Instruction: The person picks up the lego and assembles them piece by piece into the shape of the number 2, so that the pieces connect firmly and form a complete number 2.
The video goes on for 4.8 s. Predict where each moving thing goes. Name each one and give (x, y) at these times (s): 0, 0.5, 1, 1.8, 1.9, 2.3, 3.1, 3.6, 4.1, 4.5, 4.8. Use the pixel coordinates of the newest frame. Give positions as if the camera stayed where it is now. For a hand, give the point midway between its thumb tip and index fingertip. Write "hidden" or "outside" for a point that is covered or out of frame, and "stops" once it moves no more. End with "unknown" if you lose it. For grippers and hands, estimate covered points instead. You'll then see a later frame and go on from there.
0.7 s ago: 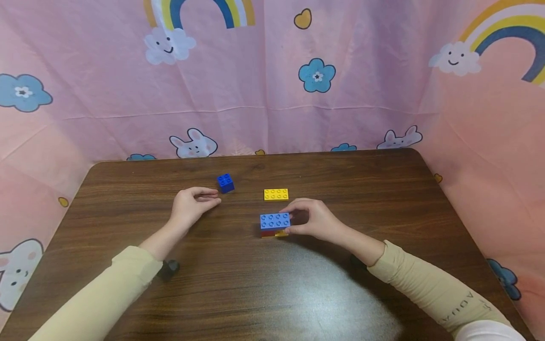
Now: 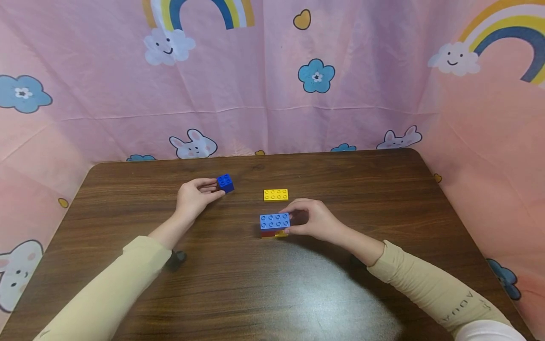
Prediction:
dark blue square lego brick: (225, 184) (226, 183) (226, 183) (225, 182) (224, 182) (225, 184) (242, 188) (256, 191) (269, 199) (274, 204) (277, 207)
left hand: (212, 186) (214, 183) (215, 184) (214, 181) (214, 181) (215, 183) (231, 188) (244, 191) (256, 198) (262, 203) (264, 205)

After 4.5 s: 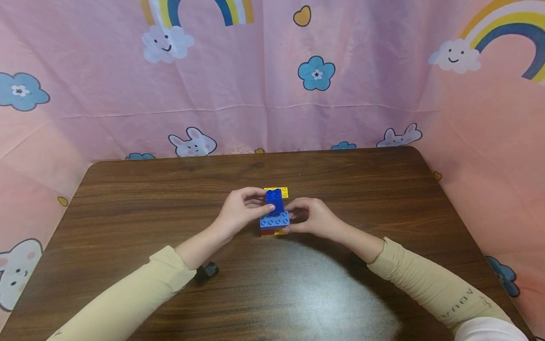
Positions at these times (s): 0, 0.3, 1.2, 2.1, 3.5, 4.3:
dark blue square lego brick: (274, 202) (277, 205) (283, 211) stops
left hand: (261, 201) (264, 203) (270, 212) stops

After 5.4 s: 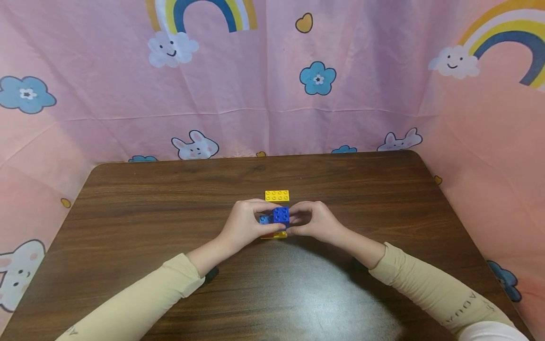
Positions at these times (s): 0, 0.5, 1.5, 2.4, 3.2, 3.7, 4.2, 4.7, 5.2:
right hand: (277, 224) (277, 224) (277, 224) (277, 224) (277, 224) (277, 222) (281, 214) (282, 199) (282, 189)

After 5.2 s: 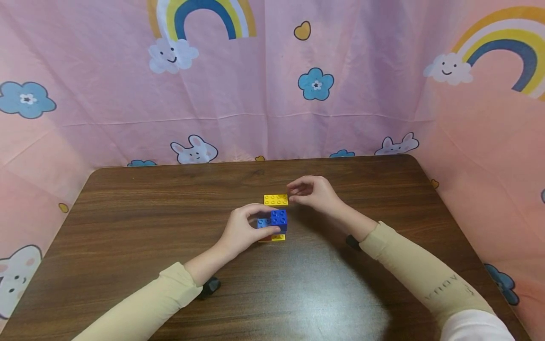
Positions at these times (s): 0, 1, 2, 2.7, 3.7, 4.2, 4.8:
flat yellow lego plate: (276, 200) (276, 200) (276, 200) (276, 200) (281, 190) (280, 188) (277, 192)

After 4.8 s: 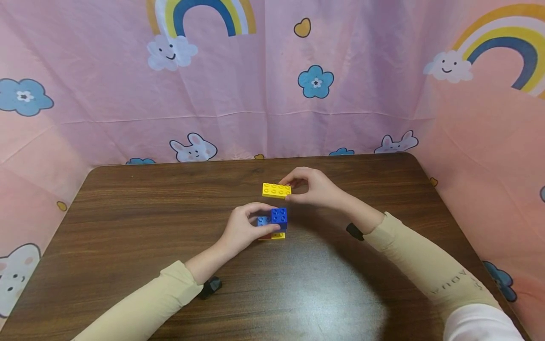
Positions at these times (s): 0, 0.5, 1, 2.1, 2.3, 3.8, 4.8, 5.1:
dark blue square lego brick: (278, 218) (279, 218) (279, 220) (281, 227) stops
flat yellow lego plate: (277, 190) (276, 197) (275, 203) (272, 214) stops
right hand: (275, 192) (274, 199) (273, 205) (269, 215) stops

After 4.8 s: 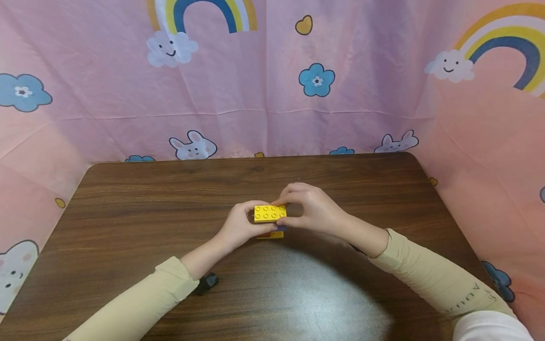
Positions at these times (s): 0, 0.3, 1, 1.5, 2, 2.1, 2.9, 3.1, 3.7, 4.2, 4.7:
dark blue square lego brick: (280, 227) (280, 228) (278, 224) (277, 225) (278, 225) (278, 224) (279, 220) (278, 216) (280, 208) (281, 204) (282, 200)
flat yellow lego plate: (270, 213) (271, 214) (270, 213) (270, 213) (270, 213) (270, 213) (270, 206) (271, 202) (273, 195) (274, 192) (274, 188)
light blue, red and yellow lego stack: (271, 234) (270, 234) (271, 231) (271, 231) (270, 231) (270, 231) (271, 229) (271, 228) (272, 226) (273, 225) (274, 222)
left hand: (266, 216) (264, 218) (255, 221) (250, 222) (248, 223) (249, 223) (249, 219) (249, 217) (251, 213) (252, 212) (254, 210)
right hand: (267, 215) (267, 215) (270, 219) (275, 223) (276, 225) (276, 225) (277, 220) (276, 218) (277, 215) (279, 212) (279, 209)

